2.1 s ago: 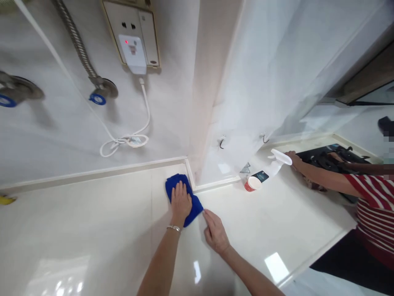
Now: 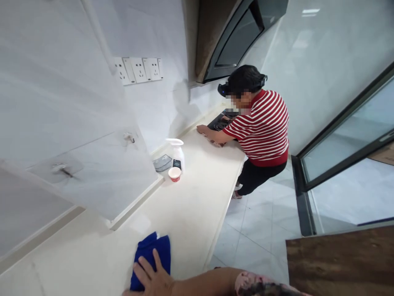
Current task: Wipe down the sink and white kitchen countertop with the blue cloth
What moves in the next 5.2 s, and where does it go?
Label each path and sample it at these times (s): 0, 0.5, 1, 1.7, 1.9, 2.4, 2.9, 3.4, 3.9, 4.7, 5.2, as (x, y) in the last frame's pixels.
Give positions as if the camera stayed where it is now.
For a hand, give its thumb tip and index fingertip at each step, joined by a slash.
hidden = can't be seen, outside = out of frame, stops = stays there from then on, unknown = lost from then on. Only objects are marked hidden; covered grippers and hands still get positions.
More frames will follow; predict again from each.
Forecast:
blue cloth: (152, 259) (191, 236) (207, 217) (174, 218) (167, 209) (149, 221) (164, 254) (158, 220) (160, 197) (113, 259) (185, 224)
right hand: outside/(125, 292) (185, 242)/(185, 222) (205, 218)/(204, 210) (168, 223)/(169, 206) (159, 211)/(165, 195) (138, 229)/(145, 210) (159, 263)/(156, 236) (156, 216)/(159, 205) (155, 192)/(163, 186) (102, 285)/(101, 266) (181, 234)/(180, 223)

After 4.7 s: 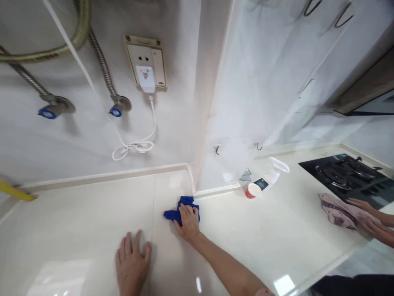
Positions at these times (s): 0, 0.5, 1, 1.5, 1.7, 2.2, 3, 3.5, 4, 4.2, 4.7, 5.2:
blue cloth: (184, 211) (242, 239) (212, 206) (168, 283) (193, 276) (269, 245) (204, 252) (208, 255) (212, 265) (231, 235) (226, 255) (226, 236)
left hand: (145, 244)/(138, 233) (145, 245)/(138, 233) (146, 243)/(139, 232) (146, 243)/(138, 232) (147, 243)/(139, 232) (147, 243)/(140, 231) (149, 244)/(141, 232) (197, 257)/(193, 239) (196, 265)/(196, 253) (211, 237)/(211, 225) (166, 225)/(165, 213) (166, 227)/(166, 213)
right hand: (174, 222)/(177, 209) (235, 244)/(236, 233) (199, 211)/(209, 198) outside/(157, 284) outside/(184, 279) (257, 241)/(268, 233) (217, 252)/(211, 240) (219, 247)/(224, 227) (225, 255)/(226, 245) (250, 246)/(249, 236) outside/(219, 280) (218, 237)/(220, 219)

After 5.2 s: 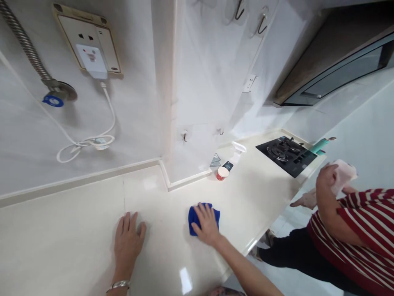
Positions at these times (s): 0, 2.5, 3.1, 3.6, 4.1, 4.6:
blue cloth: (203, 219) (219, 201) (187, 199) (179, 233) (232, 227) (240, 226)
left hand: (142, 227)/(141, 214) (142, 222)/(132, 213) (141, 223)/(131, 213) (145, 220)/(133, 210) unknown
right hand: (196, 222)/(196, 206) (215, 203)/(216, 191) (174, 199)/(183, 187) (166, 260)/(165, 228) (224, 231)/(223, 215) (232, 221)/(237, 213)

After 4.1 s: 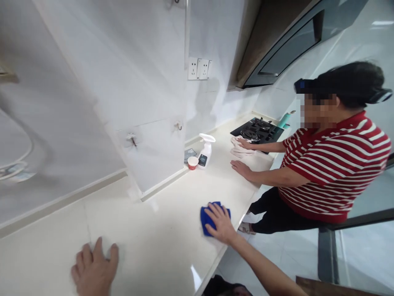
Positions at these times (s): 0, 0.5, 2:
blue cloth: (214, 219) (222, 215) (196, 199)
right hand: (207, 226)/(204, 210) (214, 213)/(218, 203) (187, 198)/(191, 189)

